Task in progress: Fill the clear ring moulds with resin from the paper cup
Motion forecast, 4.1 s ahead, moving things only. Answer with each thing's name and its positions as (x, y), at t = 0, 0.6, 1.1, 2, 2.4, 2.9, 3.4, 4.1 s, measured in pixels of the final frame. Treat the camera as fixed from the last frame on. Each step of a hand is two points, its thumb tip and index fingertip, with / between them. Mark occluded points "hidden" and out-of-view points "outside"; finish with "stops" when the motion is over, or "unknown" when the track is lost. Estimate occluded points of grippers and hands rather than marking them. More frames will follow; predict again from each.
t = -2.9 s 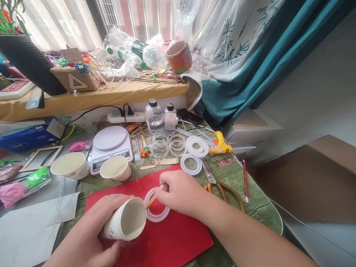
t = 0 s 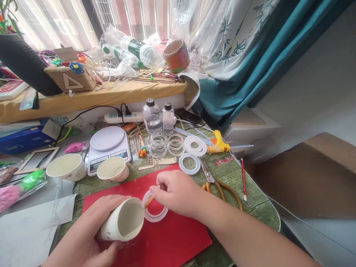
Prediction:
wooden stirring stick: (151, 197) (151, 195) (151, 188) stops
right hand: (153, 193)/(166, 195) (152, 188)/(166, 192) (155, 178)/(168, 186) stops

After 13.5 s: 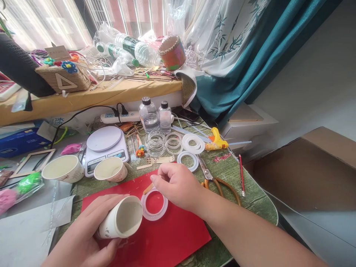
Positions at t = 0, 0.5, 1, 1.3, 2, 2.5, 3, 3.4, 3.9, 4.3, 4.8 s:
white paper cup of resin: (122, 218) (121, 217) (121, 216) (121, 215) (121, 214) (120, 213) (117, 211) (125, 203) (123, 208) (122, 212) (126, 210)
wooden stirring stick: (150, 188) (150, 188) (150, 188) (149, 188) (149, 193) (150, 194) (146, 177) (131, 191) (120, 215) (130, 216) (133, 215)
left hand: (117, 229)/(128, 203) (120, 225)/(127, 202) (119, 225)/(126, 200) (119, 225)/(126, 200) (119, 225)/(125, 198) (117, 222)/(122, 197) (118, 219)/(117, 193) (122, 214)/(120, 191) (123, 221)/(123, 197) (123, 226)/(127, 200) (122, 225)/(130, 198)
right hand: (153, 180)/(166, 186) (152, 181)/(166, 186) (152, 180)/(166, 186) (152, 181)/(166, 186) (150, 187)/(164, 191) (151, 187)/(164, 192) (156, 168)/(166, 183) (141, 190)/(157, 199) (124, 201)/(137, 213) (136, 205)/(145, 218) (139, 205)/(149, 222)

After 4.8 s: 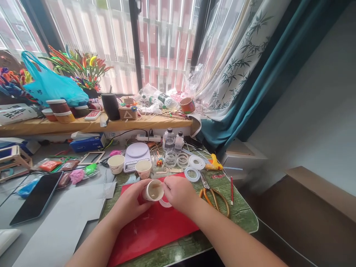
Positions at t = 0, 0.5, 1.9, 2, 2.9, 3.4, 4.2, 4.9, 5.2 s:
white paper cup of resin: (154, 191) (153, 188) (162, 176) (159, 177) (165, 175) stops
wooden stirring stick: (159, 192) (157, 182) (169, 172) (167, 173) (169, 169) (168, 171) (170, 173) (171, 168) (169, 171)
left hand: (150, 200)/(157, 183) (152, 196)/(156, 181) (162, 183)/(161, 169) (159, 184)/(158, 171) (162, 180)/(164, 167) stops
right hand: (162, 188)/(168, 197) (163, 177)/(169, 184) (176, 170)/(178, 178) (175, 172)/(177, 179) (176, 168)/(177, 176) (175, 170)/(176, 178) (174, 171)/(176, 179) (177, 167)/(178, 175) (176, 171)/(179, 179)

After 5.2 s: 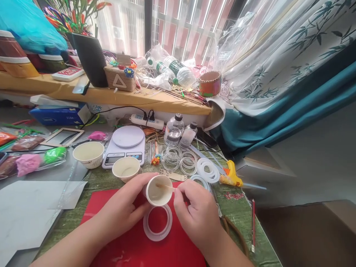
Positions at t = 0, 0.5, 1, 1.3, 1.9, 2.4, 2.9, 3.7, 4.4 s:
wooden stirring stick: (167, 188) (165, 187) (164, 192) (163, 187) (160, 189) (167, 185) (162, 195) (164, 190) (166, 187)
left hand: (151, 197)/(160, 178) (153, 202)/(160, 180) (152, 201)/(157, 179) (153, 201)/(155, 177) (156, 203)/(157, 176) (156, 201)/(157, 178) (153, 197)/(156, 177) stops
right hand: (178, 190)/(181, 208) (175, 190)/(176, 204) (174, 192)/(177, 206) (176, 187)/(176, 201) (175, 191)/(175, 204) (176, 189)/(177, 204) (171, 193)/(178, 206) (172, 189)/(174, 202) (172, 190)/(176, 203)

